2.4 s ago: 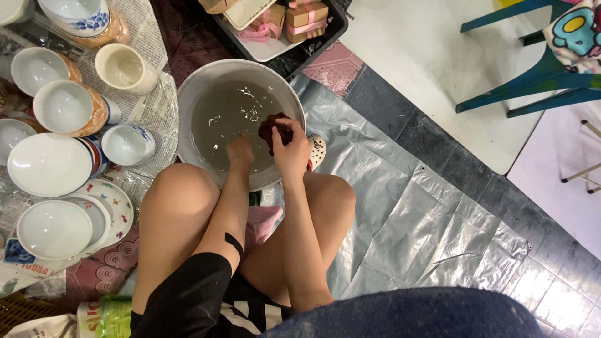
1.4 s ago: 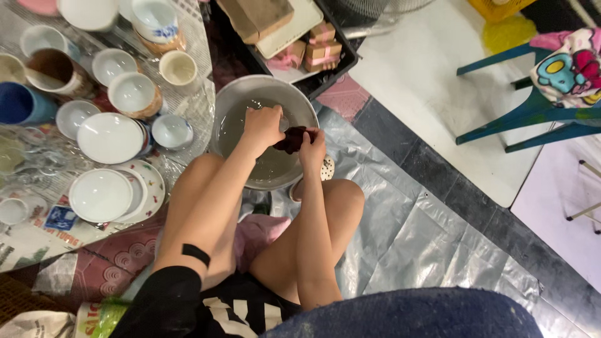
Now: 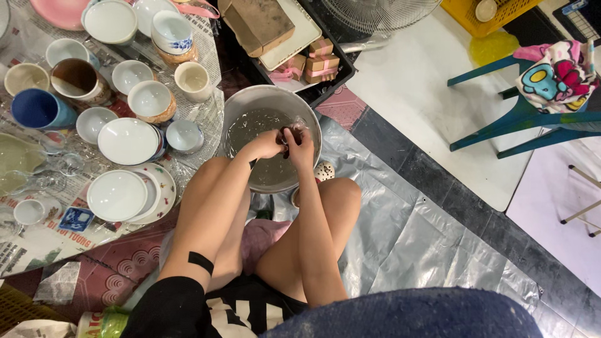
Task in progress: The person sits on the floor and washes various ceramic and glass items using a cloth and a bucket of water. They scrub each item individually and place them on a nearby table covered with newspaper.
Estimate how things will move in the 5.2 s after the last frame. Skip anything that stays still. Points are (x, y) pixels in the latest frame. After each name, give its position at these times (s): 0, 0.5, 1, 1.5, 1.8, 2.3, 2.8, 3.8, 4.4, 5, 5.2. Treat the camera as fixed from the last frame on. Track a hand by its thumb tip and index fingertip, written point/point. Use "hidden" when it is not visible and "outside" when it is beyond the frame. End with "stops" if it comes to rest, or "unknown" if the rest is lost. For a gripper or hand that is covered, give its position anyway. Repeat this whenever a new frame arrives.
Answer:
dark brown cloth: (286, 141) (297, 141) (284, 148) (280, 152) (289, 146) (292, 147) (293, 147) (278, 146) (272, 145) stops
small clear stemmed glass: (295, 130) (273, 129) (276, 126) (286, 124) (282, 124) (283, 133) (273, 102) outside (72, 189) hidden hidden
clear stemmed glass with round foot: hidden hidden hidden hidden hidden hidden hidden hidden (79, 160) (79, 152) (66, 155)
left hand: (286, 150)/(280, 141) (256, 130)/(260, 127) (256, 126)/(258, 117) (277, 120)/(286, 97) (279, 121)/(274, 112) (281, 144)/(277, 134) (280, 109)/(277, 96) (28, 211)/outside (86, 186)/(51, 175) (102, 162)/(77, 148) (84, 158)/(45, 148)
right hand: (286, 130)/(293, 128) (302, 133)/(307, 128) (293, 133)/(297, 122) (287, 138)/(296, 123) (298, 133)/(305, 128) (296, 133)/(302, 130) (305, 137)/(309, 135) (286, 134)/(294, 126) (280, 135)/(287, 126) stops

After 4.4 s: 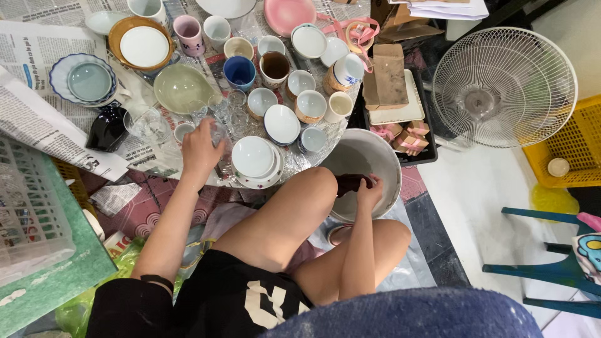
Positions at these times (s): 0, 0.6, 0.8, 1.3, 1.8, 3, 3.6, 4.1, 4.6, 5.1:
dark brown cloth: (351, 183) (351, 184) (350, 184) (356, 185) (376, 198) (387, 195) (371, 191) (359, 189) (355, 190) (369, 185)
clear stemmed glass with round foot: (235, 120) (238, 116) (236, 113) (304, 112) hidden (348, 184) (375, 182) (373, 165) (367, 166) (364, 176)
left hand: (225, 140)/(213, 121) (247, 129)/(240, 112) (244, 122)/(232, 103) (321, 126)/(307, 87) (350, 181)/(352, 181) (349, 194)/(355, 183) (376, 189)/(386, 175) (378, 172)/(381, 158) (373, 173)/(371, 167) (356, 179)/(361, 174)
right hand: (363, 179)/(372, 175) (364, 179)/(373, 176) (364, 180)/(374, 176) (373, 183)/(380, 178) (391, 199)/(397, 196) (399, 202)/(403, 196) (365, 189)/(378, 178) (360, 183)/(370, 177) (362, 181)/(369, 175) (383, 183)/(391, 175)

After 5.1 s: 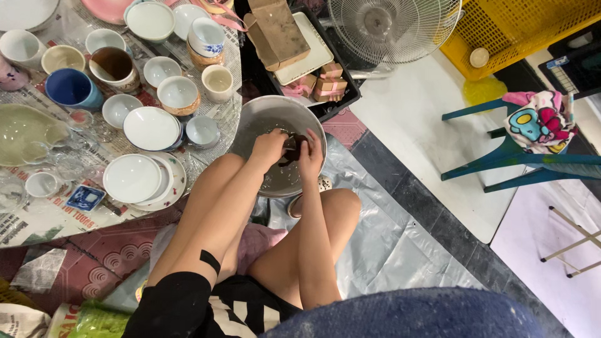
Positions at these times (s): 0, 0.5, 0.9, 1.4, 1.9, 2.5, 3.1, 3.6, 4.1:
dark brown cloth: (294, 150) (290, 166) (285, 162) (280, 153) (285, 150) (280, 155) (303, 156) (314, 147) (308, 150)
clear stemmed glass with round foot: (286, 143) (286, 137) (285, 133) (284, 127) (290, 124) (279, 128) (279, 165) (277, 163) (275, 160)
left hand: (280, 149)/(283, 142) (289, 144)/(288, 144) (285, 143)/(294, 122) (285, 123)/(284, 111) (293, 131)/(290, 105) (278, 120)/(283, 120) (270, 152)/(279, 156) (261, 163)/(268, 166) (267, 146)/(276, 150)
right hand: (306, 142)/(311, 131) (301, 147)/(300, 137) (296, 151)/(300, 137) (296, 144)/(302, 132) (300, 142)/(302, 128) (295, 145)/(298, 138) (315, 159)/(325, 150) (322, 157)/(332, 148) (322, 158)/(330, 147)

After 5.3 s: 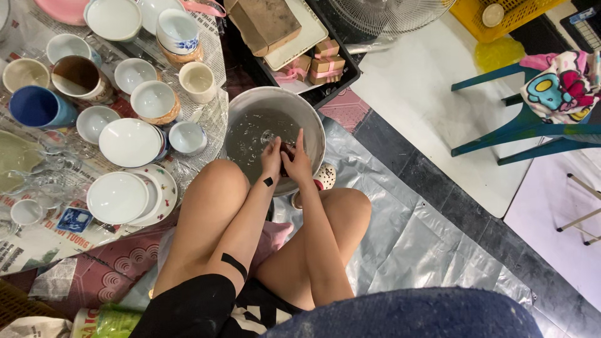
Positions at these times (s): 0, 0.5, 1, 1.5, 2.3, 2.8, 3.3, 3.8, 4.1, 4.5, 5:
dark brown cloth: (286, 154) (286, 142) (285, 136) (282, 140) (281, 143) (287, 150) (279, 154) (273, 152) stops
clear stemmed glass with round foot: (281, 146) (278, 121) (283, 117) (273, 116) (269, 117) (280, 123) (237, 131) (13, 176) (67, 155) hidden hidden
left hand: (277, 135)/(282, 139) (272, 131)/(280, 125) (289, 139)/(286, 127) (277, 122)/(282, 123) (269, 119)/(275, 117) (288, 132)/(280, 126) (238, 140)/(231, 124) (17, 181)/outside (87, 163)/(64, 158) (110, 159)/(79, 154) (73, 134)/(44, 126)
right hand: (283, 153)/(306, 129) (294, 136)/(304, 122) (297, 133)/(303, 119) (291, 132)/(296, 117) (294, 133)/(292, 123) (286, 138)/(285, 138) (297, 134)/(297, 136) (278, 142)/(282, 130) stops

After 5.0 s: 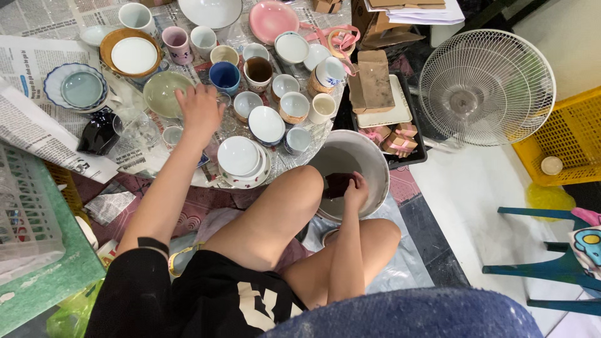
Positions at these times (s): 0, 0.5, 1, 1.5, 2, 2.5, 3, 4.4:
dark brown cloth: (338, 184) (343, 184) (345, 192) (357, 210) (374, 201) (354, 201) (347, 201) (362, 206)
small clear drinking glass: (221, 101) (213, 91) (330, 110) (352, 139) (366, 157) (375, 169) (358, 181) (365, 196)
left hand: (224, 106)/(211, 93) (221, 102)/(208, 88) (339, 120)/(333, 102) (340, 177)/(339, 176) (342, 191)/(335, 184) (376, 174)/(374, 162) (366, 177)/(362, 182) (357, 197)/(361, 189)
right hand: (352, 176)/(356, 168) (362, 182)/(366, 174) (365, 187)/(366, 183) (373, 208)/(380, 204) (377, 205)/(383, 198) (367, 198)/(375, 194) (363, 190)/(358, 187) (379, 196)/(378, 194)

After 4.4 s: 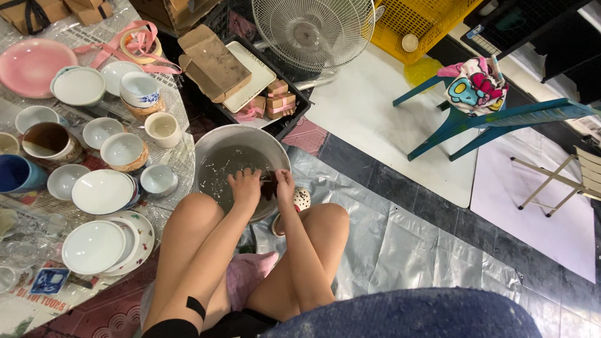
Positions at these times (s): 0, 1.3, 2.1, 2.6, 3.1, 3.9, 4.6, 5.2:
dark brown cloth: (269, 187) (257, 192) (249, 197) (247, 196) (245, 197) (243, 196) (241, 198) (247, 193)
small clear drinking glass: (264, 178) (207, 143) outside outside (14, 206) (17, 209) (17, 209) hidden
clear glass goblet: hidden hidden hidden hidden hidden (1, 231) outside (186, 134)
left hand: (259, 183)/(258, 173) (217, 141)/(220, 144) outside (19, 201)/outside (44, 199)/(17, 198) (1, 230)/outside outside (195, 144)/(196, 137)
right hand: (278, 169)/(277, 167) (269, 169)/(261, 169) (254, 176)/(257, 165) (255, 178)/(257, 167) (253, 179)/(255, 169) (252, 179)/(254, 169) (247, 182)/(253, 171) (259, 176)/(265, 168)

